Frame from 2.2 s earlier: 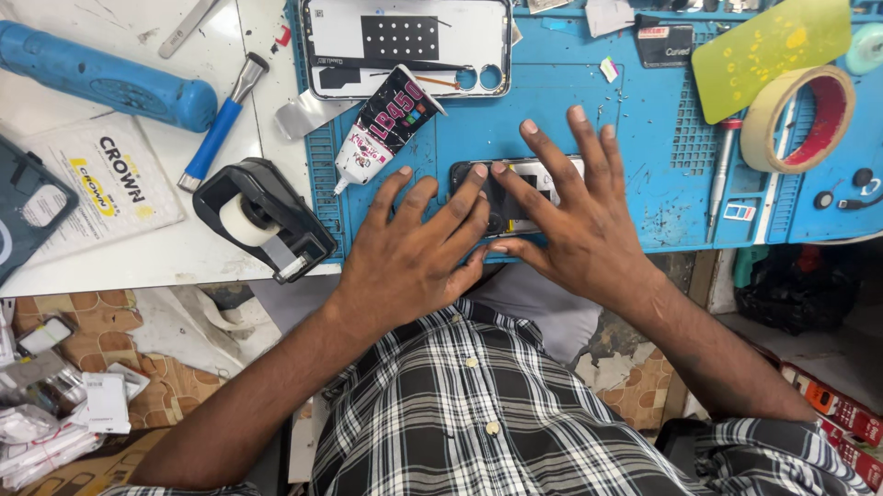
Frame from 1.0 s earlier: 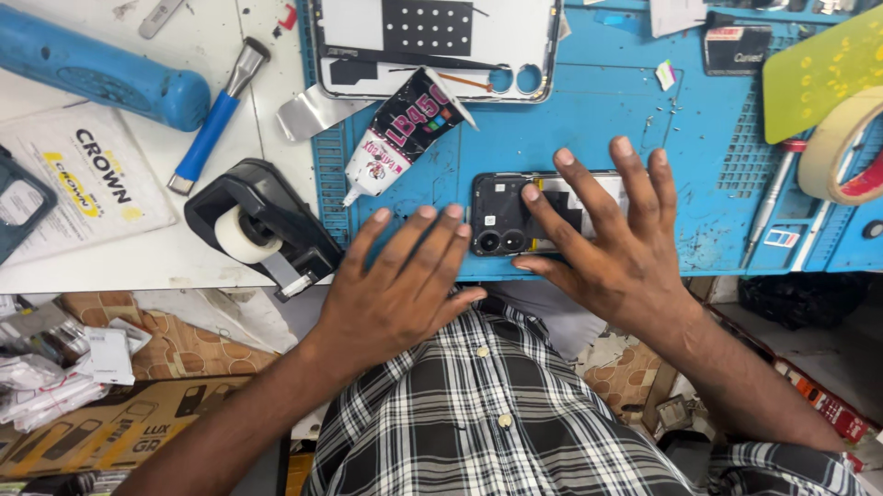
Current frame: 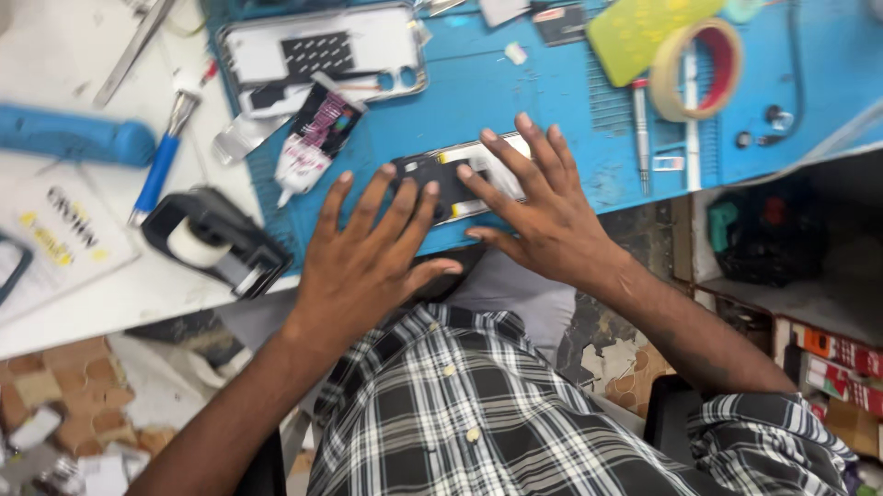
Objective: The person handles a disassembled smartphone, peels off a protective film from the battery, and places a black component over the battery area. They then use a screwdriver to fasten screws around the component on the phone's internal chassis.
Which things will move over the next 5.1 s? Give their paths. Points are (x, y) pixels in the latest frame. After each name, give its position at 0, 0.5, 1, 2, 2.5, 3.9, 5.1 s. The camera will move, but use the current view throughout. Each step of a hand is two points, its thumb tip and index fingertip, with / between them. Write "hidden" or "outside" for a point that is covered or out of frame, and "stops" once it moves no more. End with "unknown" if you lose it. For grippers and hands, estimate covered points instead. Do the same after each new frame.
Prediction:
silver precision screwdriver with red cap: (642, 134) (641, 126) (682, 130) (690, 137) (686, 140) (514, 164) (524, 152)
left hand: (454, 268)/(427, 191) (451, 267)/(421, 191) (454, 272)/(426, 192) (443, 280)/(417, 205) (449, 280)/(423, 203) (454, 240)/(444, 220) (431, 228)/(440, 201)
right hand: (475, 224)/(468, 160) (631, 128)/(647, 122) (660, 139)/(723, 100) (657, 135)/(751, 97) (658, 135)/(755, 99) (505, 182)/(563, 93) (507, 172)/(566, 99)

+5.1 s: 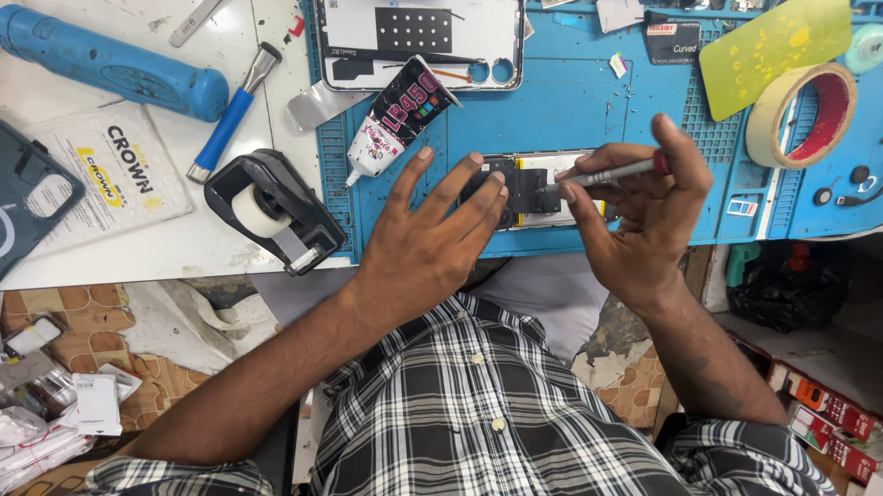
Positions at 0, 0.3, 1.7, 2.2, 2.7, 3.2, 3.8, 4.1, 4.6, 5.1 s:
silver precision screwdriver with red cap: (607, 175) (591, 178) (598, 161) (536, 202) (549, 185) (555, 180) (533, 190) (550, 176) (737, 119) (721, 129)
left hand: (478, 227)/(492, 201) (481, 223)/(493, 202) (487, 229)/(489, 205) (485, 224)/(491, 199) (477, 216)/(493, 190) (477, 216)/(496, 187) (467, 216)/(486, 189) (466, 218)/(483, 189) (464, 222)/(472, 196) (465, 223)/(474, 190)
right hand: (570, 185)/(664, 126) (560, 188)/(641, 128) (566, 173)/(651, 112) (542, 218)/(572, 210) (540, 194)/(574, 172) (543, 190)/(575, 157) (522, 200)/(541, 172) (541, 189)/(571, 146) (701, 111)/(809, 77) (683, 128)/(805, 86)

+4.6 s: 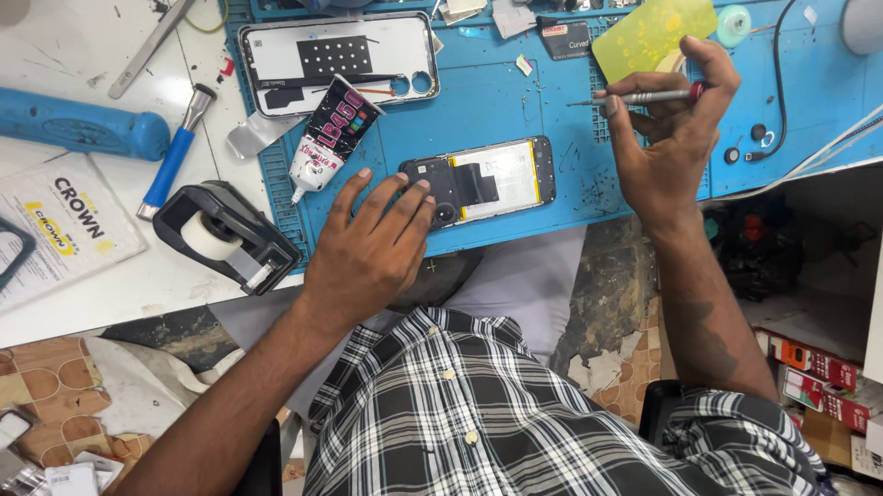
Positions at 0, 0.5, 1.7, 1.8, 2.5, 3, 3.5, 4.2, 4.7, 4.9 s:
silver precision screwdriver with red cap: (640, 98) (631, 110) (504, 161) (503, 161) (504, 163) (505, 160) (493, 144) (496, 173) (467, 207) (463, 201)
left hand: (420, 229)/(423, 204) (420, 230)/(424, 197) (432, 219)/(424, 202) (433, 219)/(423, 204) (434, 218)/(420, 206) (438, 219)/(418, 205) (447, 222)/(426, 189) (430, 216)/(423, 200) stops
right hand: (611, 97)/(686, 53) (600, 114)/(688, 62) (482, 173)/(533, 107) (481, 173)/(532, 107) (482, 176)/(533, 110) (485, 169)/(538, 104) (471, 154)/(512, 93) (483, 175)/(480, 151) (446, 215)/(446, 203) (445, 206)/(449, 193)

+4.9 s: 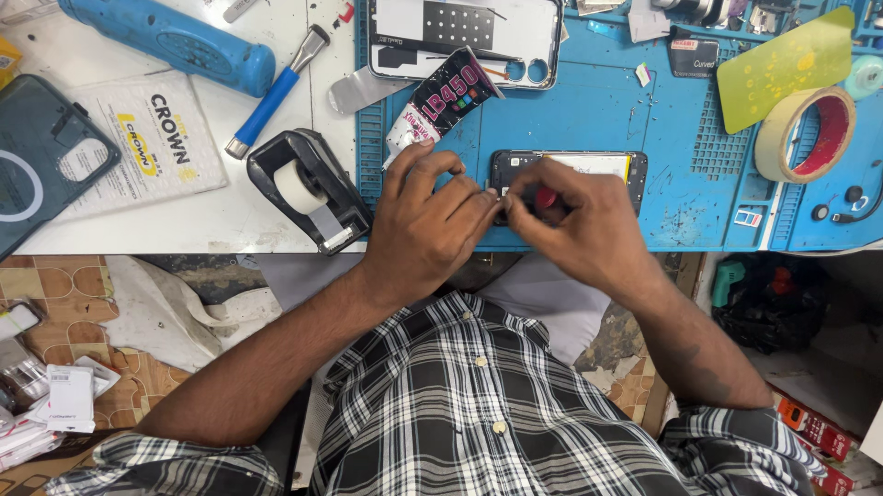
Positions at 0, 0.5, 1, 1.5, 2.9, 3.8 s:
silver precision screwdriver with red cap: (533, 201) (534, 202) (559, 137) (601, 96) (624, 115) (598, 121)
left hand: (492, 205)/(484, 196) (488, 206)/(485, 190) (502, 206)/(488, 191) (514, 216)/(507, 176) (525, 230)/(507, 190) (523, 234)/(504, 194)
right hand: (513, 202)/(519, 190) (503, 207)/(504, 191) (528, 141)/(533, 128) (568, 104)/(563, 86) (595, 124)/(662, 79) (568, 130)/(643, 74)

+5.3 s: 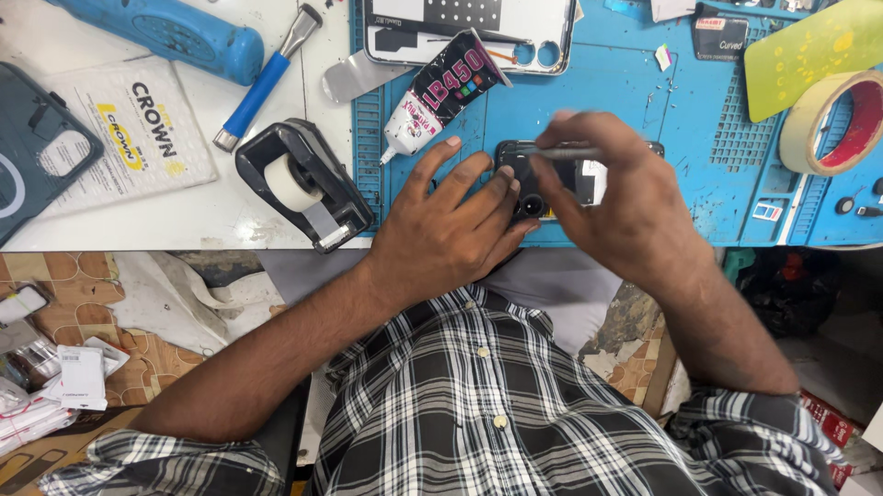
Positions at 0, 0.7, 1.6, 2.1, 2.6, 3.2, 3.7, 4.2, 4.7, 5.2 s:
silver precision screwdriver with red cap: (563, 153) (529, 151) (534, 139) (550, 123) (766, 74) (747, 77) (634, 102) (598, 96) (598, 95) (575, 134)
right hand: (538, 166)/(573, 116) (518, 154)/(538, 135) (519, 145)/(547, 120) (541, 139)/(568, 78) (725, 67)/(870, 21) (711, 67)/(843, 16) (603, 102)/(696, 37) (567, 93)/(657, 23) (566, 94)/(658, 24) (549, 133)/(607, 95)

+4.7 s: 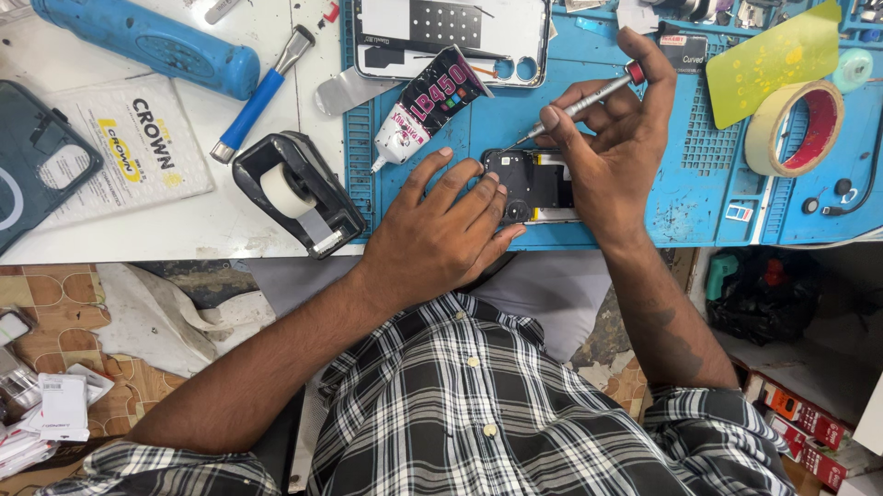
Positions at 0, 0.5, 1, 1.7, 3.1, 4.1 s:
silver precision screwdriver with red cap: (575, 107) (555, 142) (532, 146) (530, 131) (611, 101) (733, 98)
left hand: (517, 233)/(493, 192) (515, 232)/(493, 195) (517, 225)/(497, 189) (515, 222)/(496, 188) (501, 224)/(481, 190) (484, 236)/(468, 200)
right hand: (546, 107)/(626, 41) (531, 142)/(582, 105) (515, 150)/(556, 127) (507, 137)/(542, 102) (584, 94)/(678, 31) (695, 80)/(811, 48)

